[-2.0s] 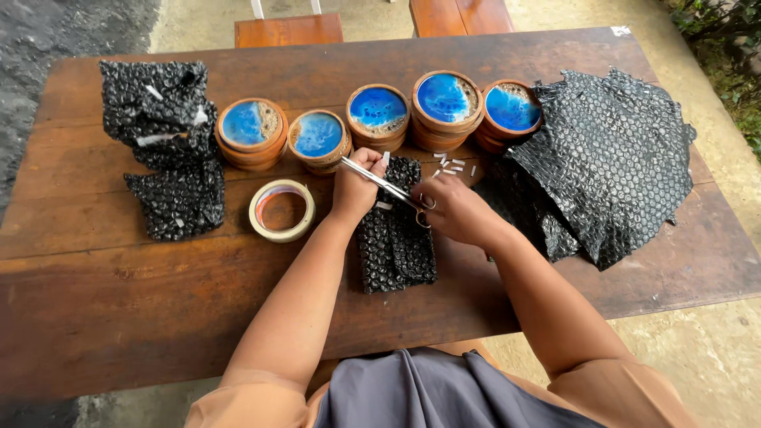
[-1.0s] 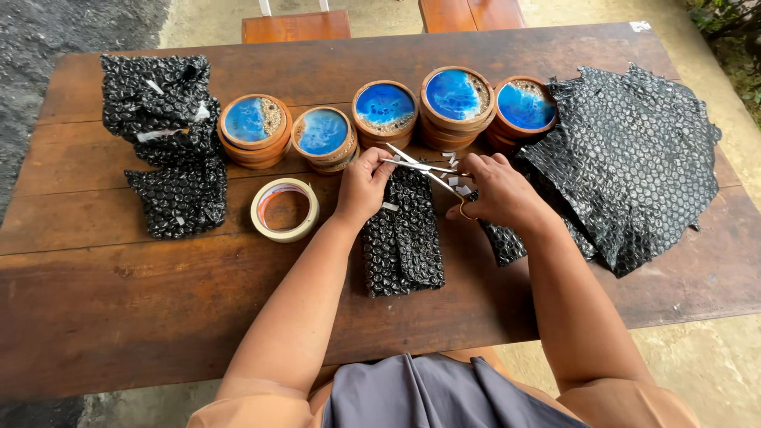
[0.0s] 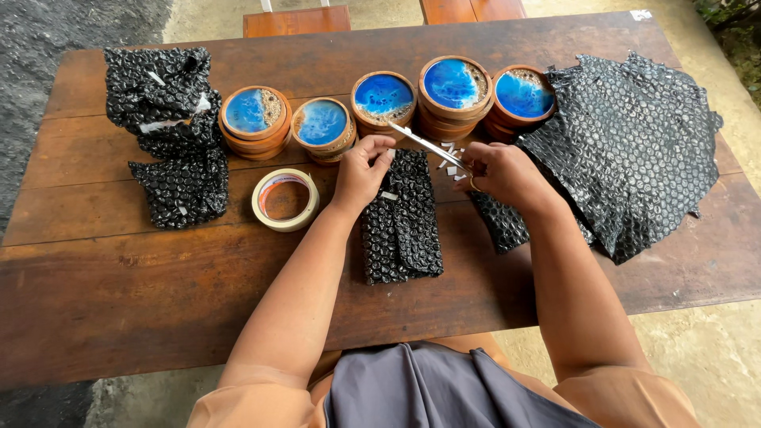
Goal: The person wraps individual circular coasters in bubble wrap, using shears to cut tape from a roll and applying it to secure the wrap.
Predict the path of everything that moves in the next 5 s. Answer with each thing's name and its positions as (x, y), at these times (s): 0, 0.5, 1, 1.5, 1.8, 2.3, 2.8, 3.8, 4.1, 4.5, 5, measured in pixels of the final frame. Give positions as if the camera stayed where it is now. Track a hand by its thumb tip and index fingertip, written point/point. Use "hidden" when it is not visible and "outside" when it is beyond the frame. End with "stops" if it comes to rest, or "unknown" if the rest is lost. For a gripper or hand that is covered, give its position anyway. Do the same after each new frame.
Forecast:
metal scissors with gold handles: (433, 149) (448, 150) (457, 144) (475, 100) (469, 106) (467, 107) (379, 168) (409, 166) (409, 167) (409, 169) (414, 165)
left hand: (391, 152)/(395, 140) (390, 143)/(395, 133) (420, 126)/(420, 125) (448, 156)/(447, 156) (459, 157)/(461, 151) (435, 149)/(434, 149) (365, 164)/(350, 162) (368, 158)/(368, 153) stops
right hand: (455, 188)/(464, 164) (461, 198)/(481, 162) (489, 182)/(493, 145) (475, 158)/(495, 138) (485, 161)/(491, 138) (471, 160)/(490, 139) (396, 208)/(409, 184) (440, 201)/(442, 169) (449, 198)/(444, 171) (449, 196)/(444, 176) (449, 191)/(450, 179)

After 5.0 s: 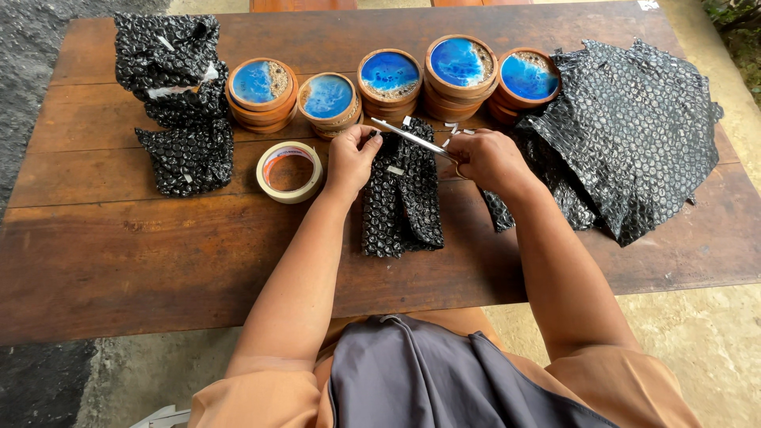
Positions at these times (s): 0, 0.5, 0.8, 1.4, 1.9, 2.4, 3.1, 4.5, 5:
metal scissors with gold handles: (422, 143) (418, 137) (419, 143) (413, 141) (413, 140) (418, 145) (461, 156) (449, 174) (449, 174)
left hand: (380, 135)/(380, 130) (358, 110)/(362, 105) (376, 130)/(376, 128) (365, 116)/(360, 104) (362, 114)/(365, 120) (394, 149)/(365, 128) (376, 128)/(382, 124) (440, 132)/(456, 121) (375, 143)/(391, 134)
right hand: (456, 170)/(457, 158) (439, 165)/(455, 148) (443, 166)/(453, 142) (454, 173)/(454, 134) (448, 178)/(451, 138) (427, 184)/(431, 166) (470, 194)/(483, 185) (458, 126)/(461, 126) (461, 140)/(466, 134)

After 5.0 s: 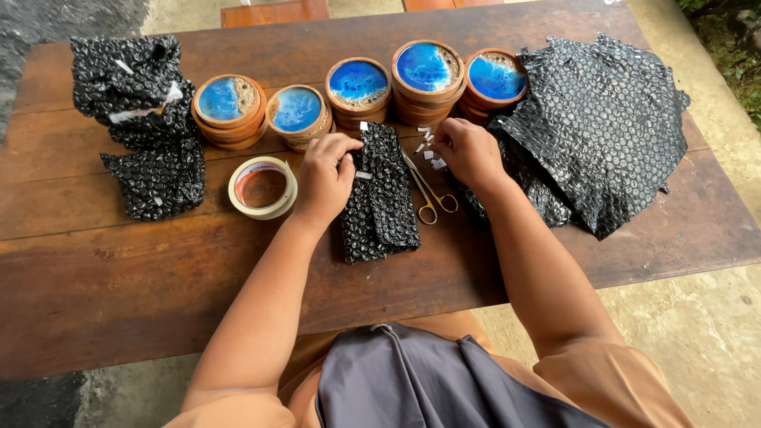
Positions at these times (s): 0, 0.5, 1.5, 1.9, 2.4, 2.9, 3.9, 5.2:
left hand: (347, 155)/(362, 145) (354, 169)/(364, 158) (366, 220)/(360, 194) (379, 233)/(370, 214) (388, 287)/(372, 216) (361, 197)/(352, 178) (356, 167)/(339, 147) (360, 170)/(343, 158)
right hand: (434, 145)/(439, 139) (437, 140)/(440, 135) (383, 204)/(380, 194) (389, 204)/(382, 204) (386, 199)/(361, 178) (376, 190)/(355, 159) (390, 148)/(392, 119) (386, 152)/(395, 144)

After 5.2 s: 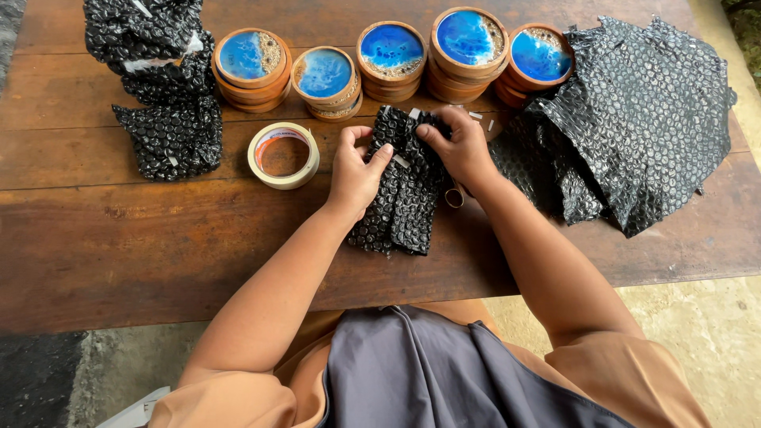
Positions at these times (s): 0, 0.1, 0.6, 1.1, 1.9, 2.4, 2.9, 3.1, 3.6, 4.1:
coaster wrapped in black bubble wrap: (401, 181) (397, 175) (391, 171) (394, 172) (394, 171) (392, 159) (396, 158) (395, 154) (394, 158) (394, 150)
left hand: (389, 144)/(371, 130) (384, 140)/(364, 126) (375, 181)/(374, 141) (389, 196)/(394, 181) (373, 244)/(395, 189) (380, 223)/(393, 189) (383, 206)/(380, 197) (388, 213)/(385, 198) (380, 229)/(377, 198) (380, 197)/(392, 187)
right hand: (418, 127)/(427, 120) (428, 121)/(436, 100) (401, 178)/(400, 153) (396, 191)/(399, 159) (436, 226)/(409, 191) (419, 203)/(415, 188) (399, 226)/(403, 188) (401, 214)/(410, 200) (404, 209)/(401, 202) (403, 203)/(404, 194)

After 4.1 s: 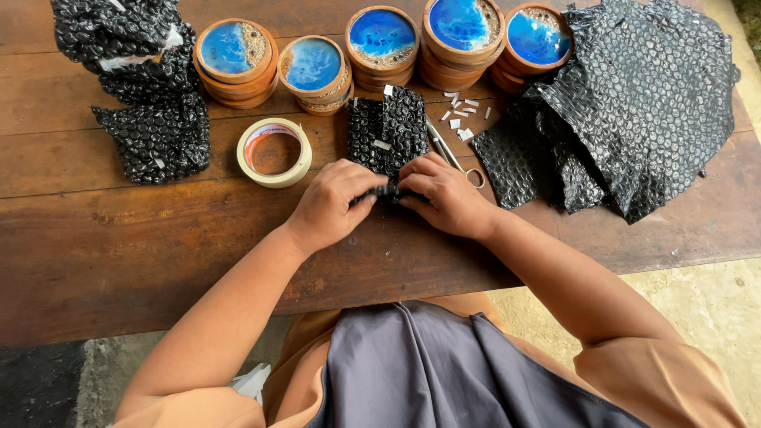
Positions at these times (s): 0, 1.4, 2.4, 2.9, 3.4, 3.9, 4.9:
roll of cream tape: (274, 152) (274, 152) (340, 131) (394, 112) (385, 114) (371, 109) (325, 95)
coaster wrapped in black bubble wrap: (388, 144) (388, 146) (397, 145) (401, 145) (387, 162) stops
left hand: (375, 193)/(387, 182) (367, 171)/(369, 154) (357, 168)/(346, 160) (413, 147)/(403, 132) (405, 149)/(396, 134) (395, 141)/(383, 132) (346, 123)/(337, 111)
right hand: (399, 199)/(399, 189) (393, 192)/(382, 177) (393, 196)/(377, 184) (409, 197)/(396, 190) (450, 186)/(463, 165) (461, 180)/(472, 173) (482, 170)/(479, 153)

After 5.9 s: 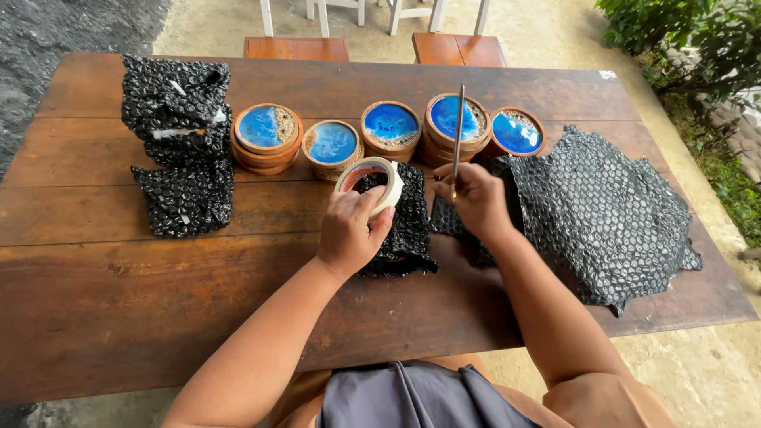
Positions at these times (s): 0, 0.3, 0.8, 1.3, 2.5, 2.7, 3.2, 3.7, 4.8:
metal scissors with gold handles: (458, 145) (431, 168) (425, 180) (437, 173) (387, 195) (387, 195) (389, 194) (402, 175) (394, 197)
roll of cream tape: (367, 187) (374, 190) (365, 197) (354, 188) (333, 184) (333, 185) (332, 184) (319, 180) (293, 215)
left hand: (391, 208)/(386, 188) (394, 217)/(394, 196) (390, 212)/(391, 174) (377, 194)/(379, 180) (352, 175)/(349, 168) (352, 175)/(349, 170) (352, 173)/(349, 167) (348, 177)/(346, 169) (354, 179)/(353, 174)
right hand: (432, 186)/(439, 172) (409, 202)/(413, 194) (411, 208)/(417, 208) (407, 205)/(418, 171) (392, 238)/(407, 204) (393, 238)/(409, 208) (398, 234)/(418, 219) (406, 219)/(429, 202) (414, 221)/(433, 193)

